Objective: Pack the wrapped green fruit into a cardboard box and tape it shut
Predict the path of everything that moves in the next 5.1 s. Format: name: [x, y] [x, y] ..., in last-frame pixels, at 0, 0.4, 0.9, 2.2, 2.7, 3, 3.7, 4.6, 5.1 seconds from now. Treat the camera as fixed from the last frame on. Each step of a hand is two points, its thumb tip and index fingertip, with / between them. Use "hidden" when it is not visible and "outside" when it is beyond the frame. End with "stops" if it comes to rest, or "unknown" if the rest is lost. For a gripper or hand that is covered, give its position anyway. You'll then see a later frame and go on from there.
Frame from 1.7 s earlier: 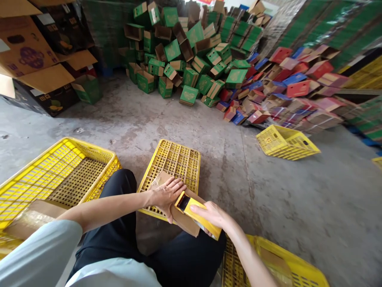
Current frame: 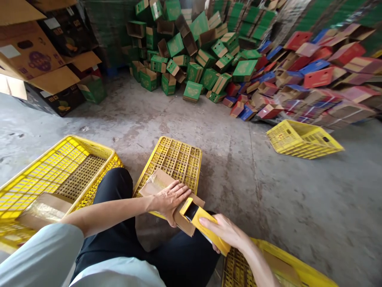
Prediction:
small brown cardboard box: [172, 201] [172, 202] [172, 202] [158, 189] stops
yellow tape dispenser: [205, 226] [213, 233] [211, 232] [194, 213] [195, 213] [194, 213] [213, 225] [216, 233] [216, 230]
left hand: [177, 228]/[192, 191] [179, 226]/[193, 192] [177, 229]/[194, 197] [160, 213]/[171, 186] [161, 216]/[171, 186] [170, 216]/[180, 191] [168, 216]/[180, 192] [164, 217]/[181, 195] [164, 217]/[181, 195]
right hand: [198, 217]/[204, 231] [206, 224]/[215, 240] [204, 221]/[212, 238] [188, 202]/[194, 216] [188, 203]/[195, 217] [188, 204]/[194, 218] [207, 216]/[217, 230] [208, 224]/[225, 239] [208, 219]/[218, 238]

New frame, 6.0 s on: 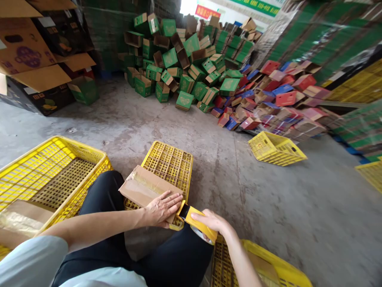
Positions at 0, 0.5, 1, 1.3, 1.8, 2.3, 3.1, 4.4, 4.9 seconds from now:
small brown cardboard box: [151, 193] [149, 194] [149, 194] [150, 193] [153, 194] [151, 194] [162, 203] [163, 205] [164, 196]
yellow tape dispenser: [198, 222] [204, 228] [206, 228] [199, 223] [196, 219] [195, 219] [202, 222] [196, 223] [192, 202]
left hand: [170, 229]/[182, 203] [172, 227]/[185, 201] [174, 226]/[185, 201] [175, 225]/[186, 201] [176, 207]/[185, 187] [141, 167]/[138, 175] [151, 171]/[149, 165] [144, 179]/[147, 174] [148, 174]/[156, 168]
right hand: [192, 214]/[199, 227] [199, 221]/[207, 236] [200, 221]/[209, 234] [192, 216]/[201, 230] [189, 213]/[198, 224] [188, 214]/[197, 224] [197, 213]/[204, 224] [194, 214]/[193, 206] [183, 191]/[193, 197]

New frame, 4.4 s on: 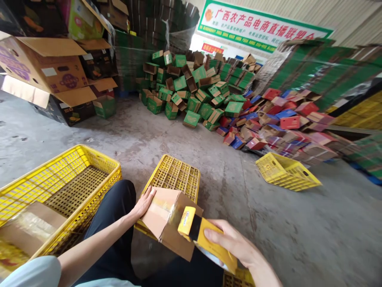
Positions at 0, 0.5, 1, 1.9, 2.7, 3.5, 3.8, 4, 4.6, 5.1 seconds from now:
small brown cardboard box: [171, 220] [174, 209] [175, 210] [175, 203] [180, 205] [179, 206] [179, 206] [174, 206] [171, 215] [165, 210]
yellow tape dispenser: [207, 238] [204, 215] [205, 217] [217, 219] [216, 221] [239, 239] [217, 230] [216, 229] [192, 221] [174, 205]
left hand: [154, 191]/[155, 186] [161, 186]/[167, 181] [165, 222]/[181, 207] [164, 207]/[177, 199] [177, 245]/[192, 200] [177, 242]/[193, 203] [174, 240]/[191, 203] [155, 200]/[166, 180] [148, 195]/[160, 196] [135, 198]/[147, 197]
right hand: [206, 227]/[203, 221] [196, 204]/[204, 212] [195, 207]/[204, 217] [210, 212]/[218, 223] [212, 216]/[217, 225] [235, 235]/[238, 239] [208, 224]/[217, 233] [204, 222]/[213, 232] [187, 213]/[190, 221] [169, 196]/[173, 208]

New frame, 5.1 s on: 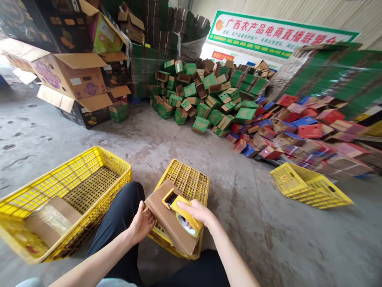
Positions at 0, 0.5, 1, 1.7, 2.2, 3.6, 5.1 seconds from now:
yellow tape dispenser: [183, 212] [176, 208] [180, 212] [186, 220] [186, 220] [192, 230] [197, 238]
left hand: [144, 202]/[155, 202] [159, 211]/[168, 189] [158, 210]/[167, 191] [158, 209]/[167, 191] [159, 223]/[169, 202] [163, 231]/[173, 204] [171, 247]/[183, 215]
right hand: [178, 203]/[182, 215] [172, 200]/[175, 213] [175, 202]/[181, 216] [182, 211]/[186, 226] [182, 210]/[186, 223] [186, 218]/[192, 233] [192, 226]/[197, 241]

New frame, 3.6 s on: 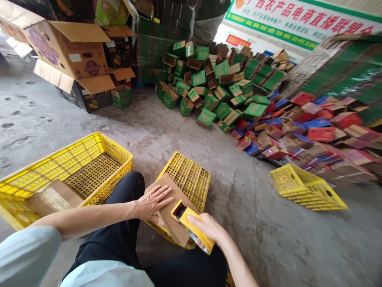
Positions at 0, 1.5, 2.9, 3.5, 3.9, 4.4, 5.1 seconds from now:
yellow tape dispenser: [193, 226] [197, 234] [206, 248] [209, 253] [209, 253] [217, 264] [226, 279]
left hand: [163, 224]/[174, 198] [170, 240]/[184, 211] [175, 251]/[190, 219] [179, 253]/[191, 221] [179, 255]/[193, 224] [181, 256]/[193, 226] [183, 263]/[197, 233]
right hand: [187, 214]/[193, 230] [192, 223]/[197, 238] [201, 237]/[205, 249] [203, 240]/[208, 255] [204, 242]/[209, 255] [210, 251]/[215, 265] [218, 262]/[224, 277]

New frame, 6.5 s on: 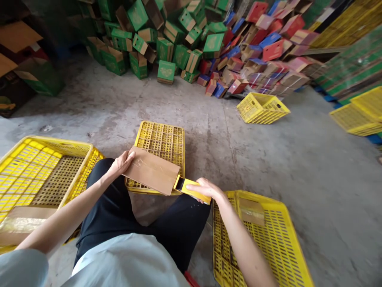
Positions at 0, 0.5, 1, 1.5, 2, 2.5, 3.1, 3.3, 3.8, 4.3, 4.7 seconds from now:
small brown cardboard box: [152, 171] [158, 173] [168, 173] [154, 168] [160, 168] [159, 168] [158, 168] [155, 167] stops
yellow tape dispenser: [193, 190] [207, 195] [207, 179] [184, 165] [188, 167] [197, 174] [191, 172] [188, 172] [193, 175] [193, 177] [205, 183]
left hand: [134, 152]/[133, 157] [134, 150]/[140, 154] [144, 157]/[148, 157] [147, 181]/[160, 154] [152, 181]/[166, 160] [153, 178]/[165, 160] [154, 193]/[168, 163] [154, 187]/[167, 162] [151, 189]/[164, 161] [160, 188]/[172, 163] [160, 189]/[172, 165]
right hand: [186, 187]/[195, 195] [197, 189]/[207, 198] [195, 173]/[208, 182] [174, 157]/[187, 166] [180, 159]/[189, 171] [191, 166]/[197, 174] [182, 165]/[192, 174] [182, 166]/[190, 176] [185, 168]/[194, 177] [188, 172]/[194, 180] [199, 176]/[205, 180]

